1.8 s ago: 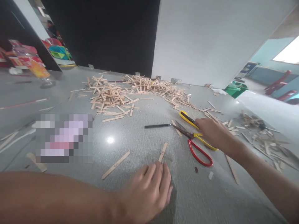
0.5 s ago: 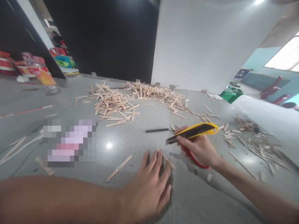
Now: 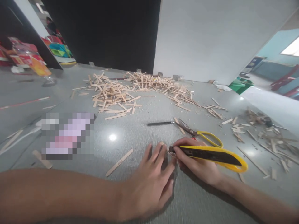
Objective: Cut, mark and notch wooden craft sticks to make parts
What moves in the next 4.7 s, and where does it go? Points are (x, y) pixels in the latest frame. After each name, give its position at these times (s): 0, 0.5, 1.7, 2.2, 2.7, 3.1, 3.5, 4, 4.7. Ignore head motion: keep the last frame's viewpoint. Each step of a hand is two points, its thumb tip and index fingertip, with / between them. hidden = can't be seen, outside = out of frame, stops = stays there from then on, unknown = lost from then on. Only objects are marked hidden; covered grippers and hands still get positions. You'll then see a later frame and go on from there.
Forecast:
yellow and black utility knife: (208, 154) (207, 155) (212, 166) (213, 167) (215, 168) (219, 168) (211, 161) (209, 160) (210, 163)
left hand: (173, 181)/(177, 157) (173, 180)/(177, 157) (181, 202)/(177, 168) (178, 202)/(172, 171) (177, 200)/(173, 171) (177, 202)/(177, 167) (175, 202)/(178, 166) (177, 202)/(178, 167) (176, 201)/(176, 169)
right hand: (173, 148)/(173, 150) (173, 147)/(171, 151) (174, 151)/(172, 155) (175, 151)/(174, 156) (176, 152)/(176, 158) (178, 151)/(178, 158) (175, 150)/(174, 154) (174, 150)/(172, 154) (174, 150)/(174, 157)

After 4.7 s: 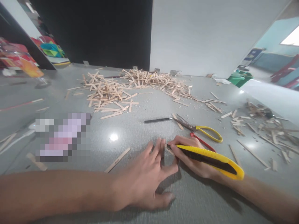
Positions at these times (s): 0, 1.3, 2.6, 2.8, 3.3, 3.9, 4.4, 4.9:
yellow and black utility knife: (208, 159) (210, 159) (222, 144) (221, 146) (216, 147) (214, 147) (212, 147) (209, 149)
marked wooden craft stick: (170, 151) (169, 151) (184, 133) (193, 141) (190, 143) (186, 141) (187, 141) (177, 135)
left hand: (174, 199)/(174, 166) (176, 200)/(177, 164) (189, 138)/(188, 156) (192, 150)/(189, 167) (183, 156)/(180, 171) (184, 151)/(188, 135) (184, 154)/(189, 135) (171, 136)/(165, 149)
right hand: (171, 147)/(172, 154) (173, 147)/(177, 157) (183, 131)/(179, 138) (178, 135)/(179, 144) (177, 136)/(176, 145) (175, 138)/(182, 150) (174, 140)/(180, 151) (174, 140)/(175, 148)

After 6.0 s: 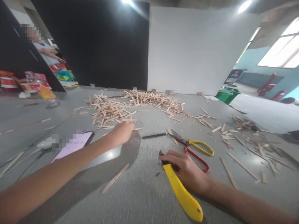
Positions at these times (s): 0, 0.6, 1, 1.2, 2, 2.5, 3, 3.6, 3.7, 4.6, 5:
yellow and black utility knife: (180, 190) (171, 189) (171, 189) (171, 189) (171, 188) (170, 187) (182, 186) (189, 183) (188, 183) (193, 131) (197, 133)
marked wooden craft stick: hidden hidden (144, 147) (142, 148) (148, 145) (150, 140) (161, 143) (166, 145) (168, 147) (162, 187) (167, 191)
black pen: (155, 136) (156, 138) (160, 144) stops
plain wooden craft stick: (107, 134) (107, 134) (107, 134) (112, 131) (127, 133) stops
right hand: (167, 164)/(158, 161) (171, 164)/(158, 156) (171, 164)/(158, 157) (170, 164)/(158, 157) (172, 164)/(157, 157) (172, 164)/(157, 157) (170, 163)/(166, 158) (169, 161)/(166, 156) (169, 160)/(167, 156) (192, 135)/(205, 145) (180, 140)/(170, 138)

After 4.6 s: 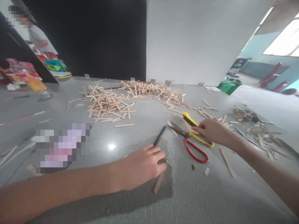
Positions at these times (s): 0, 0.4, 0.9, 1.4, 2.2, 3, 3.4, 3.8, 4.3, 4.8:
marked wooden craft stick: (161, 177) (165, 181) (162, 164) (158, 157) (159, 161) stops
black pen: (160, 136) (160, 136) (188, 127) (185, 152) (189, 155) (187, 153) stops
left hand: (154, 169)/(161, 171) (157, 167)/(156, 172) (164, 193)/(162, 175) (169, 199)/(164, 178) (168, 200)/(162, 176) (163, 202)/(162, 178) stops
right hand: (192, 127)/(204, 136) (179, 132)/(168, 130) (175, 123)/(172, 125) (162, 153)/(167, 158) (162, 158)/(170, 161) (163, 156)/(174, 163) stops

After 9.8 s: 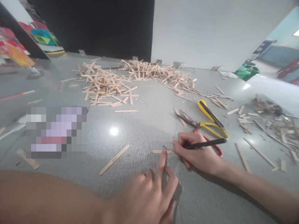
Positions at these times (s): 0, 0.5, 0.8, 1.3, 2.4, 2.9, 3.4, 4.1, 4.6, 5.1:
black pen: (200, 145) (200, 145) (200, 145) (199, 145) (197, 143) stops

